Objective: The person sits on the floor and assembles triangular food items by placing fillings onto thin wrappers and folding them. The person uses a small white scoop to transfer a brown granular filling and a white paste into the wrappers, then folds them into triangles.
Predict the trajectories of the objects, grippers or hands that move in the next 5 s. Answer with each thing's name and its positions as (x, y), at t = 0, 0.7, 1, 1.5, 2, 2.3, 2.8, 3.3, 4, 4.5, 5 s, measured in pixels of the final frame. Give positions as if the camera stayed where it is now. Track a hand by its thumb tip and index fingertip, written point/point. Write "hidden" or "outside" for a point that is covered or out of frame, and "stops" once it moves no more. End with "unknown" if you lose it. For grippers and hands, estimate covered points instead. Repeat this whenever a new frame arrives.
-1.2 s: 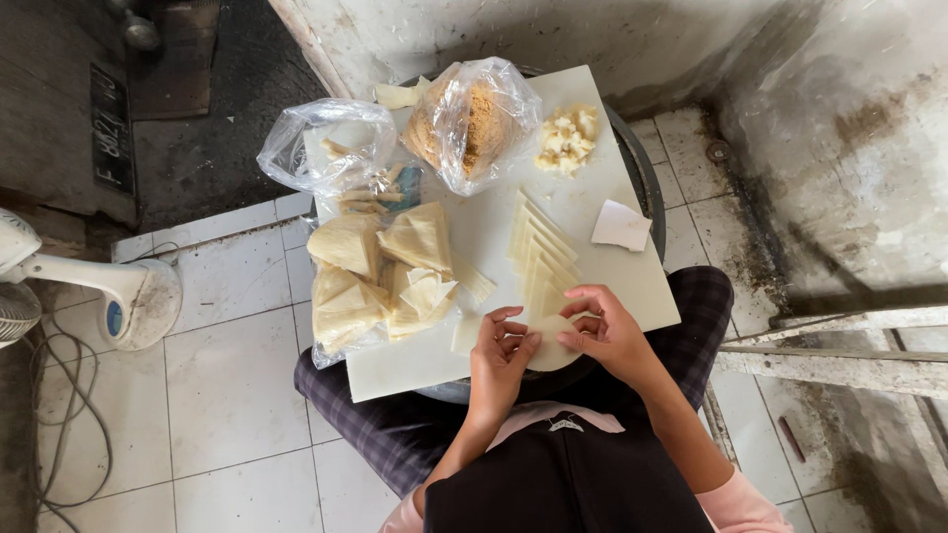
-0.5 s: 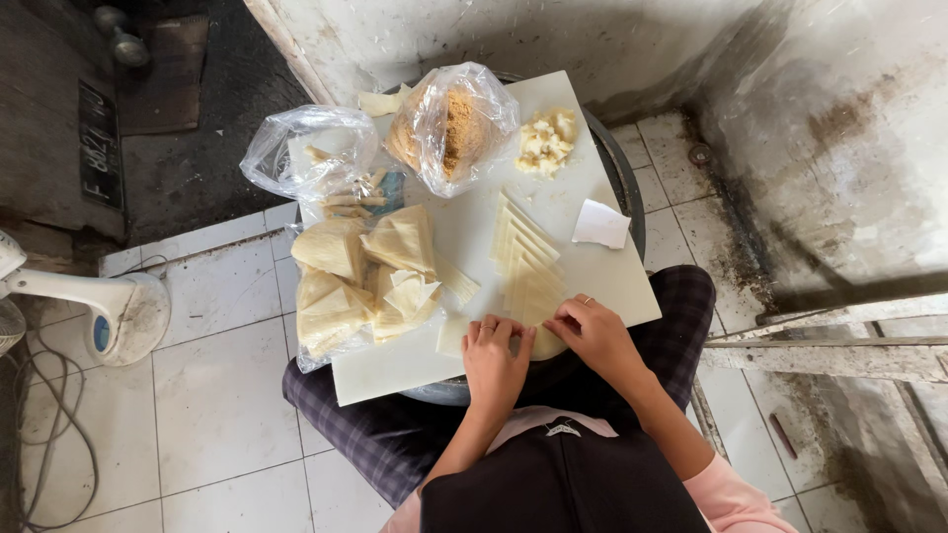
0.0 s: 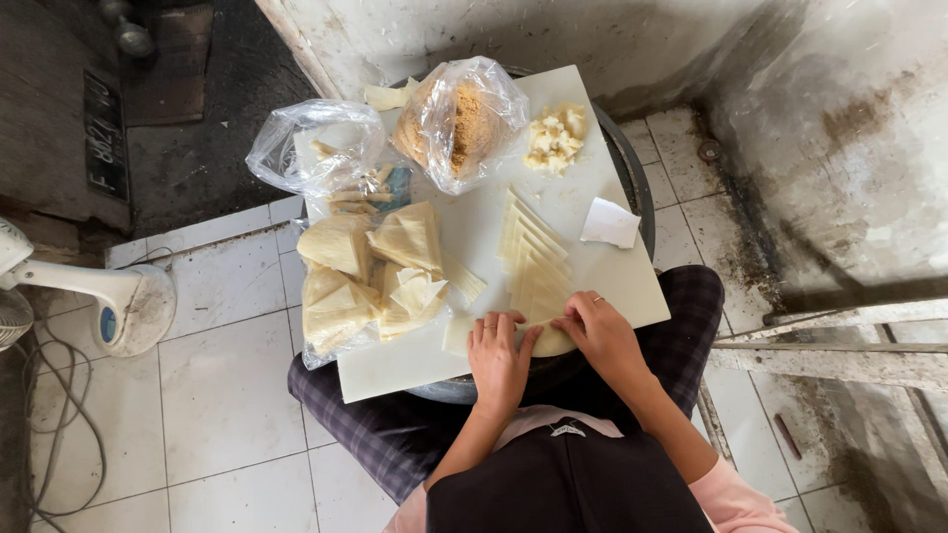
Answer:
small lump of white paste: hidden hidden hidden hidden hidden (538, 158) (541, 280) (540, 289) (539, 292) hidden hidden
left hand: (538, 326)/(522, 323) (539, 327)/(534, 325) (539, 326)/(534, 324) (541, 324)/(535, 323) (542, 321)/(536, 320) (540, 321)/(534, 320) (539, 328)/(531, 325) (540, 327)/(520, 293) stops
right hand: (556, 320)/(571, 316) (576, 191)/(555, 160) (577, 190)/(552, 157) (574, 181)/(540, 164) (572, 179)/(539, 159) (570, 176)/(542, 166) (576, 282)/(550, 281) (581, 316)/(549, 281) (537, 294)/(547, 264) (529, 270)/(544, 231) (529, 246)/(533, 201)

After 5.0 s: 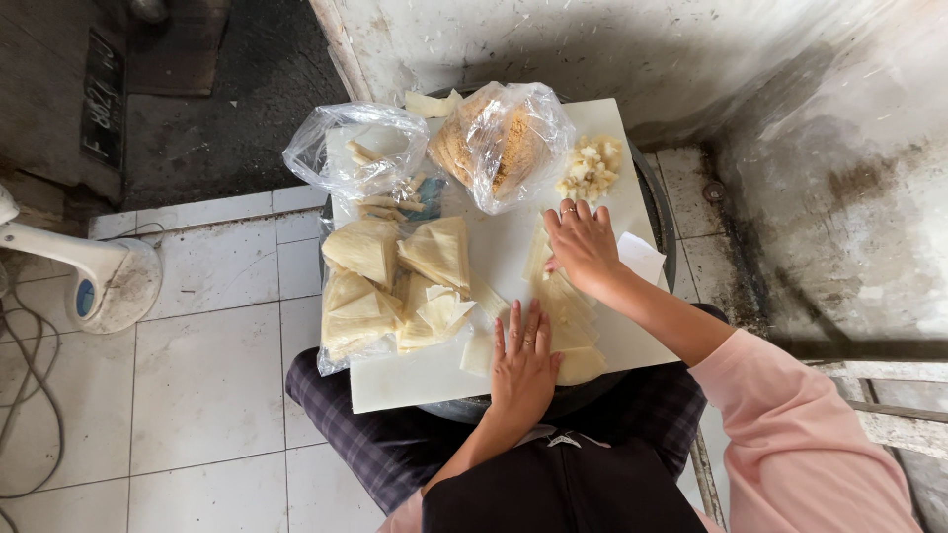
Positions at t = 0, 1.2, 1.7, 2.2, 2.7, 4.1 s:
left hand: (561, 353)/(543, 313) (548, 330)/(533, 291) (558, 336)/(533, 290) stops
right hand: (549, 267)/(558, 224) (563, 262)/(560, 216) (553, 319)/(572, 283) (546, 288)/(564, 258) (533, 238)/(557, 203) (541, 257)/(562, 230)

